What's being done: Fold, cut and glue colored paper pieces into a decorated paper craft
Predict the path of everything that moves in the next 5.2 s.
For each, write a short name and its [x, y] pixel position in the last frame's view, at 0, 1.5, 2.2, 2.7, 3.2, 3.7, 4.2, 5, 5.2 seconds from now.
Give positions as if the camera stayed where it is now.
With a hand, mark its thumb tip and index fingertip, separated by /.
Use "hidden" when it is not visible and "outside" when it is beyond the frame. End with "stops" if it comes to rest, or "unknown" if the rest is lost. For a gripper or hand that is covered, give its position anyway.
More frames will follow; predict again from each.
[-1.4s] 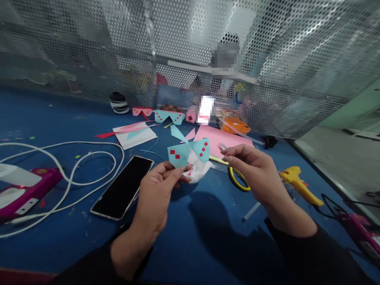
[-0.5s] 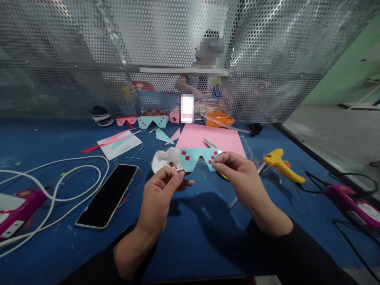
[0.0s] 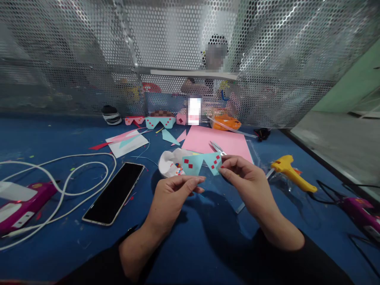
light blue paper glasses with red diamonds: [202, 162] [200, 163] [201, 165] [201, 164] [192, 158] [188, 155] [187, 155] [196, 161] [206, 166]
tiny red paper diamond: hidden [203, 180] [203, 181] [203, 181] [195, 207] hidden hidden [208, 185] [209, 184]
left hand: [200, 177]/[204, 179] [202, 181]/[203, 179] [201, 183]/[204, 182] [200, 185]/[204, 184] [194, 175]/[195, 172] [190, 173]/[191, 171] [190, 172]/[191, 170] [198, 179]/[199, 177] [206, 187]/[208, 185]
right hand: [221, 168]/[223, 170] [210, 182]/[204, 181] [208, 182]/[203, 181] [209, 183]/[204, 183] [224, 180]/[217, 178] [196, 205]/[192, 208] [195, 203]/[197, 208] [210, 184]/[210, 192] [212, 183]/[211, 188]

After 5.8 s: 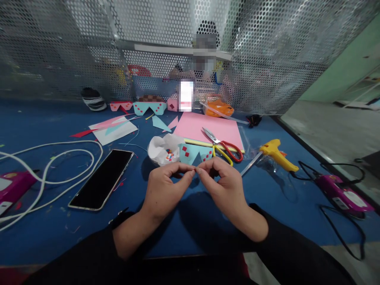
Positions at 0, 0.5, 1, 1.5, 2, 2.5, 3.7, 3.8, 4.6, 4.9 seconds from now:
light blue paper glasses with red diamonds: [197, 152] [198, 153] [198, 154] [199, 155] [196, 150] [197, 150] [203, 159] [204, 160] [199, 160] [199, 160]
tiny red paper diamond: [195, 169] [195, 169] [192, 170] [193, 171] [196, 169] [196, 169] [208, 164] [208, 164] [198, 169] [196, 170]
left hand: [193, 171]/[196, 172] [196, 169]/[196, 171] [194, 170]/[194, 172] [194, 168]/[196, 172] [194, 170]/[197, 169] [195, 170]/[195, 170] [201, 179]/[202, 184] [200, 174]/[193, 183] [199, 169]/[196, 169] [199, 171]/[198, 170]
right hand: [199, 169]/[198, 174] [205, 166]/[202, 171] [199, 173]/[194, 172] [201, 174]/[195, 173] [201, 170]/[200, 173] [202, 171]/[199, 172] [210, 162]/[209, 166] [211, 162]/[210, 166] [206, 169]/[203, 171] [203, 170]/[201, 171]

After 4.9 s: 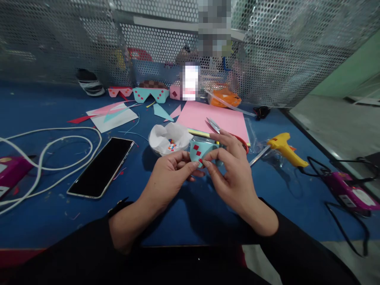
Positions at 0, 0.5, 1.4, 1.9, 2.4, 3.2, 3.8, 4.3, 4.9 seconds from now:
light blue paper glasses with red diamonds: [204, 151] [205, 152] [205, 160] [206, 158] [201, 143] [208, 148] [201, 145] [118, 81] [117, 91]
left hand: [204, 162]/[202, 162] [203, 161]/[200, 164] [209, 165]/[205, 169] [205, 162]/[203, 168] [195, 147]/[191, 155] [199, 146]/[194, 154] [186, 152]/[191, 137] [114, 77]/[115, 78] [119, 90]/[118, 87]
right hand: [208, 161]/[205, 163] [206, 162]/[206, 165] [214, 156]/[210, 149] [219, 151]/[216, 143] [212, 151]/[214, 140] [222, 143]/[224, 135] [210, 156]/[215, 136] [206, 159]/[207, 141] [201, 154]/[203, 141]

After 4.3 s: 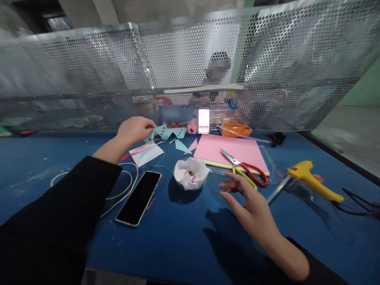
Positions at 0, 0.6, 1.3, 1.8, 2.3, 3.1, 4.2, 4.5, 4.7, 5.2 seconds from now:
light blue pointed paper piece: [181, 146] [181, 146] [181, 146] [181, 146] [181, 146] [181, 146] [185, 149] [183, 139] [180, 127] [214, 207]
left hand: [155, 131]/[155, 131] [153, 132]/[152, 129] [161, 131]/[159, 127] [198, 150]/[198, 145] [209, 167]/[209, 162] [152, 149]/[151, 145] [185, 145]/[186, 141] [182, 133]/[180, 128] [180, 127]/[178, 126] [210, 201]/[204, 203]
right hand: [224, 191]/[224, 175] [221, 186]/[221, 173] [229, 185]/[227, 178] [243, 177]/[247, 168] [242, 174]/[246, 167] [237, 175]/[229, 167] [229, 180]/[225, 170] [230, 180]/[227, 170] [232, 182]/[230, 169] [236, 169]/[239, 162]

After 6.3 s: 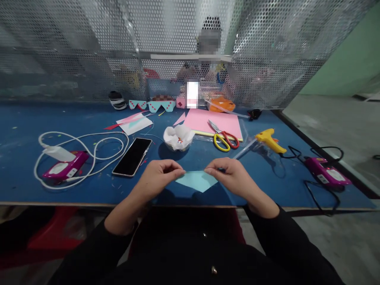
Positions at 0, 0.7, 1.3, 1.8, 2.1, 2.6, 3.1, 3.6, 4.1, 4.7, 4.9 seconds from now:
light blue pointed paper piece: [198, 180] [188, 168] [188, 177] [187, 171] [188, 168] [188, 167] [189, 170] [193, 172] [196, 160] [191, 172] [191, 171]
left hand: [186, 170]/[182, 173] [188, 161]/[187, 164] [180, 160]/[178, 166] [172, 155]/[175, 160] [174, 161]/[174, 161] [171, 175]/[177, 175] [183, 178]/[187, 173] [187, 179]/[190, 179] [185, 173]/[197, 171] [189, 183]/[191, 183] [186, 183]/[189, 182]
right hand: [204, 169]/[206, 177] [209, 166]/[209, 176] [203, 178]/[205, 184] [210, 172]/[211, 179] [214, 168]/[214, 174] [215, 179]/[210, 179] [212, 182]/[206, 183] [218, 185]/[213, 185] [206, 175]/[205, 169] [200, 182]/[197, 186] [200, 180]/[198, 185]

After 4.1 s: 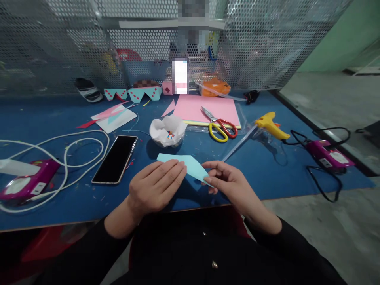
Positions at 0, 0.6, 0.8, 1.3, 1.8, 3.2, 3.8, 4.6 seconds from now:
light blue pointed paper piece: [189, 165] [187, 176] [187, 176] [185, 175] [187, 175] [191, 176] stops
left hand: [178, 178]/[192, 174] [184, 185]/[187, 185] [182, 186]/[185, 184] [178, 181]/[181, 184] [182, 179]/[182, 183] [187, 178]/[186, 182] [192, 178]/[189, 183] [191, 177]/[188, 182]
right hand: [204, 177]/[202, 168] [197, 183]/[194, 187] [197, 180]/[195, 185] [195, 178]/[195, 183] [195, 179]/[197, 183] [206, 177]/[207, 181] [208, 176]/[210, 180] [208, 175]/[212, 180]

